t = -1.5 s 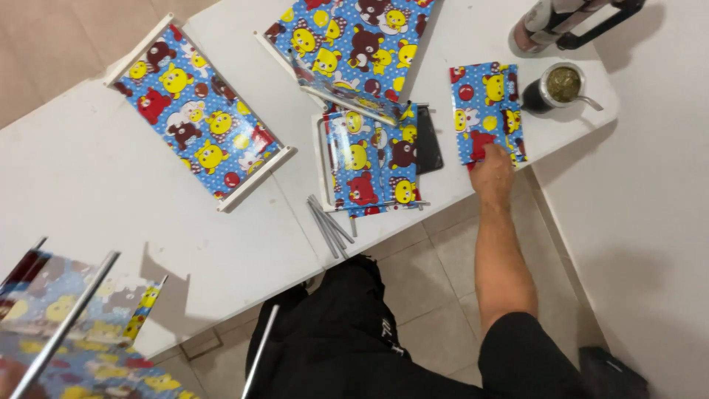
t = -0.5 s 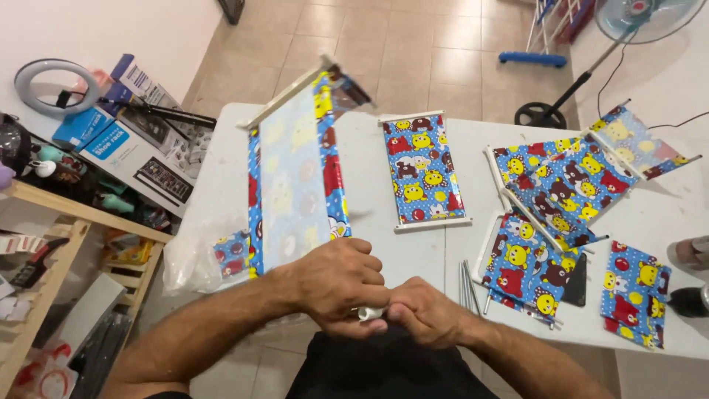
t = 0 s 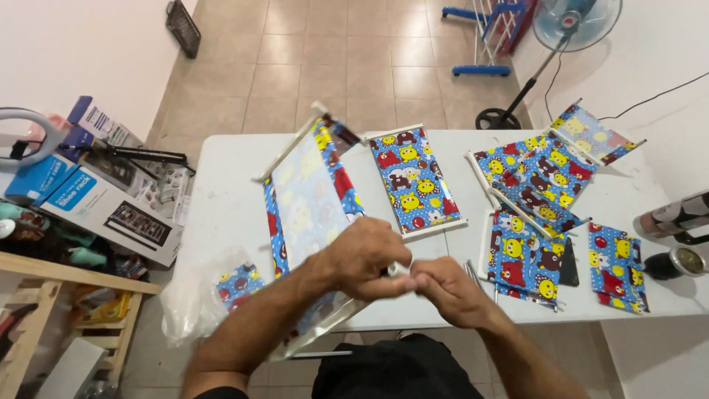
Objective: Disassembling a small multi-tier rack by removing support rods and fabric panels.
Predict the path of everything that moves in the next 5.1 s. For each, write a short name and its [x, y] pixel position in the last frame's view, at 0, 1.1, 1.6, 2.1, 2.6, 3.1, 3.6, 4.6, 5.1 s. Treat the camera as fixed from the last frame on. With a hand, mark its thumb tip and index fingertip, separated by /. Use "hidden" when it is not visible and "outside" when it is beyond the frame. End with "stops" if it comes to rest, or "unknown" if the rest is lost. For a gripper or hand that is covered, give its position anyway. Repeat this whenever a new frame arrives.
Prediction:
cartoon-print shelf with white end bars: [310, 216] [346, 181] [346, 192] [380, 189] [429, 198] [385, 211] [369, 219] [319, 247] [324, 238]
small cartoon-print fabric panel: [341, 135] [416, 97] [377, 125] [396, 123] [437, 104] [388, 155] [372, 171] [327, 180] [312, 187]
short metal support rod: hidden hidden hidden hidden [502, 222] [453, 281] hidden hidden hidden
short metal support rod: [321, 355] hidden [375, 325] [451, 304] [478, 244] [458, 267] [450, 277] [399, 308] [364, 321]
short metal support rod: hidden hidden hidden hidden [445, 82] [380, 127] [364, 143] [318, 152] hidden
short metal support rod: hidden hidden hidden hidden hidden [404, 186] [391, 200] [347, 211] hidden
left hand: [417, 285]/[396, 281] [435, 308]/[423, 293] [446, 226]/[423, 226] [473, 171]/[442, 184] [453, 162]/[426, 175] [379, 195]/[364, 211] [360, 205]/[348, 222] [293, 239]/[298, 247] [301, 193]/[295, 154]
right hand: [421, 280]/[425, 297] [429, 296]/[441, 319] [439, 221]/[435, 247] [469, 178]/[464, 194] [506, 226]/[497, 237] [465, 293]/[459, 293] [488, 248]/[484, 240] [457, 311]/[438, 317] [375, 320]/[387, 319]

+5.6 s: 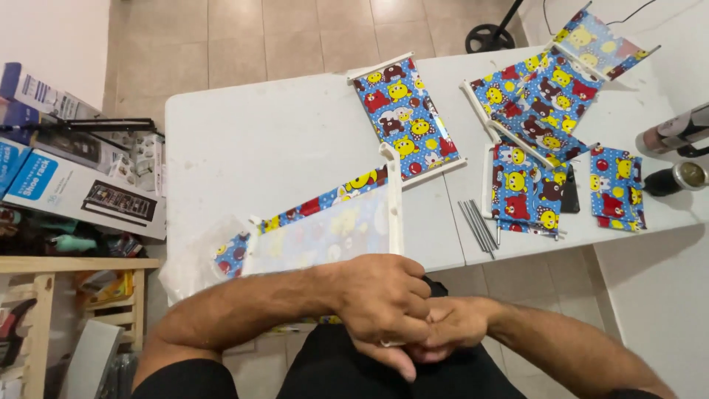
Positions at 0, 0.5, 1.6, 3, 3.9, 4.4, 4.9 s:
cartoon-print shelf with white end bars: [327, 233] [269, 153] [350, 176] [294, 216] [318, 240] [364, 203] [378, 158]
small cartoon-print fabric panel: [283, 202] [261, 291] hidden [392, 240] [419, 234] [438, 235] [559, 94]
short metal support rod: hidden hidden hidden [560, 204] [465, 218] [470, 223] [480, 232]
short metal support rod: hidden hidden hidden hidden [399, 214] [463, 171] [584, 41]
short metal support rod: hidden hidden hidden hidden [452, 238] [502, 255] [476, 180]
left hand: [418, 367]/[407, 324] [408, 225]/[386, 210] [433, 353]/[437, 329] [263, 231]/[261, 234] [243, 241]/[245, 254] [370, 259]/[363, 236] [218, 249]/[293, 202]
right hand: [421, 332]/[425, 354] [388, 220]/[398, 226] [430, 324]/[427, 331] [540, 208]/[536, 228] [460, 239]/[460, 227] [446, 217]/[434, 218] [540, 109]/[543, 99]

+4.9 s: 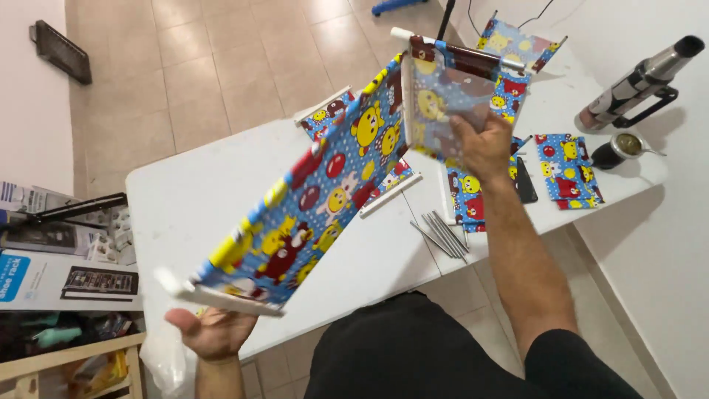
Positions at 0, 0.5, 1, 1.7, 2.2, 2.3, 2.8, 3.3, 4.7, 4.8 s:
cartoon-print shelf with white end bars: [310, 194] [303, 207] [329, 186] [327, 214] [327, 234] [334, 229] [352, 197] [287, 231] [254, 155] [208, 132]
small cartoon-print fabric panel: [465, 102] [333, 206] [388, 219] [519, 168] [554, 174] [565, 167] stops
short metal support rod: [471, 54] [334, 286] [337, 212] [340, 147] [335, 165] [342, 160] [431, 159] [359, 254] hidden hidden
short metal support rod: [400, 197] [339, 122] [366, 201] [387, 259] [391, 285] [398, 285] [436, 264] [360, 315] hidden hidden
left hand: [167, 313]/[238, 252] [292, 197]/[312, 190] [366, 218]/[357, 222] [328, 217]/[321, 223] [328, 241]/[320, 252] [343, 245]/[335, 257] [397, 239]/[390, 236] [357, 250]/[344, 250] [350, 302]/[331, 292] [344, 269]/[317, 265]
right hand: [453, 118]/[453, 109] [330, 203]/[331, 205] [405, 216]/[400, 217] [545, 167]/[534, 172] [564, 173]/[574, 174] [570, 173]/[593, 162] [455, 181]/[447, 157] [362, 252]/[368, 258] [360, 280]/[373, 293] [350, 259]/[372, 261]

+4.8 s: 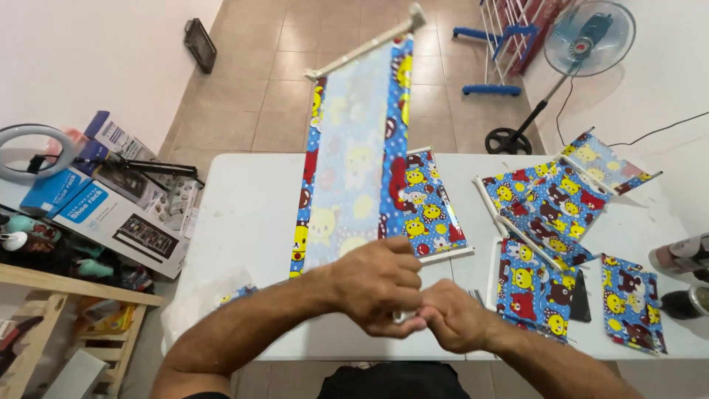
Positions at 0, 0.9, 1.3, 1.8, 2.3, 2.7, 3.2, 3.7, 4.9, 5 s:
cartoon-print shelf with white end bars: [354, 161] [329, 164] [337, 203] [311, 292] [309, 289] [333, 285] [350, 270] [326, 269] [365, 265] [366, 261]
short metal support rod: hidden hidden hidden [471, 280] [454, 322] [474, 305] [474, 305] [437, 340] hidden hidden
short metal support rod: hidden hidden [328, 336] [378, 343] [379, 369] [404, 344] [406, 329] [396, 300] [417, 340] [423, 352]
left hand: [427, 321]/[398, 307] [420, 308]/[391, 295] [407, 311]/[385, 309] [288, 235]/[286, 255] [267, 263]/[277, 276] [312, 225]/[316, 252] [412, 357]/[415, 306] [382, 311]/[360, 315] [440, 348]/[416, 328] [443, 360]/[423, 336]
right hand: [423, 313]/[435, 322] [413, 309]/[420, 303] [405, 299]/[404, 329] [464, 281]/[468, 291] [464, 339]/[464, 330] [427, 327]/[428, 310] [402, 329]/[411, 338] [442, 357]/[452, 352] [421, 338]/[428, 367] [427, 339]/[445, 381]

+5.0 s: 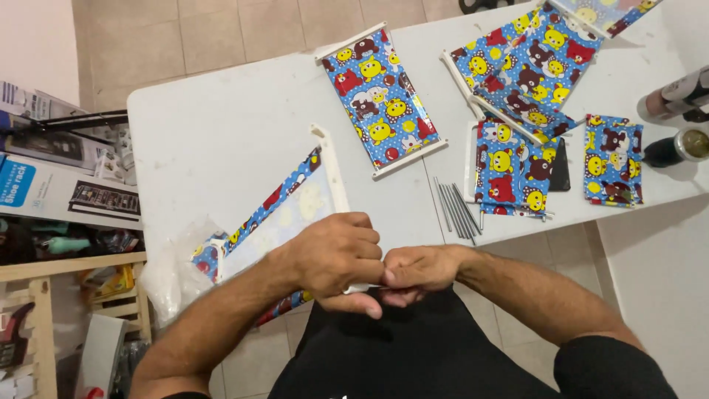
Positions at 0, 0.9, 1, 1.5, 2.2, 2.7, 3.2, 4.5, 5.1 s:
cartoon-print shelf with white end bars: [282, 216] [216, 210] [242, 270] [218, 209] [225, 198] [247, 215] [268, 220] [281, 151] [266, 127]
short metal support rod: [379, 286] hidden hidden hidden hidden hidden hidden [463, 194] hidden
left hand: [383, 313]/[366, 283] [340, 251]/[327, 246] [330, 213]/[310, 215] [346, 317]/[328, 294] [338, 346]/[336, 311] [343, 330]/[328, 307] [360, 240]/[339, 234] [239, 135]/[220, 138] [315, 165]/[313, 170]
right hand: [380, 274]/[405, 309] [332, 250]/[357, 248] [324, 217]/[342, 218] [339, 295]/[373, 286] [340, 307]/[362, 306] [352, 293]/[356, 329] [356, 245]/[360, 242] [467, 213]/[468, 197] [482, 245]/[486, 230]

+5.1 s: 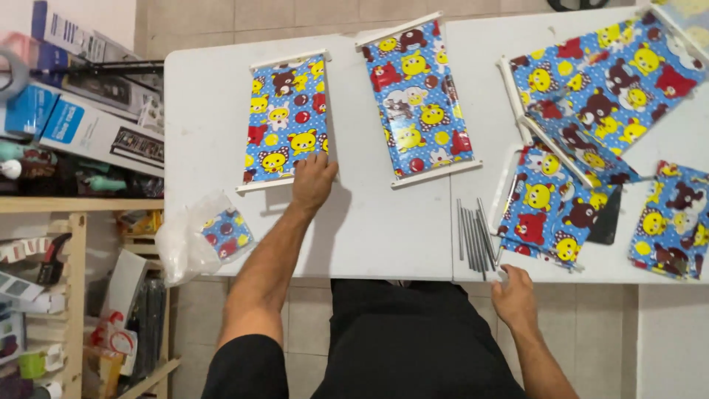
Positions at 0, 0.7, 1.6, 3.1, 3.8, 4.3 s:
cartoon-print shelf with white end bars: [286, 120] [230, 108] [235, 143] stops
cartoon-print shelf with white end bars: [418, 100] [407, 96] [229, 92] [242, 88] stops
cartoon-print rack section with rods: [615, 89] [615, 89] [615, 89] [695, 8] [331, 194] [312, 208]
small cartoon-print fabric panel: [576, 144] [576, 144] [576, 144] [668, 46] [399, 260] [453, 276]
left hand: [332, 165]/[328, 171] [274, 187]/[273, 174] [252, 125]/[251, 133] [418, 222]/[416, 217] [350, 284]/[347, 255] [324, 275]/[319, 248]
right hand: [495, 283]/[503, 267] [419, 173]/[422, 180] [309, 153]/[320, 142] outside [424, 281]/[426, 282] [496, 264]/[479, 274]

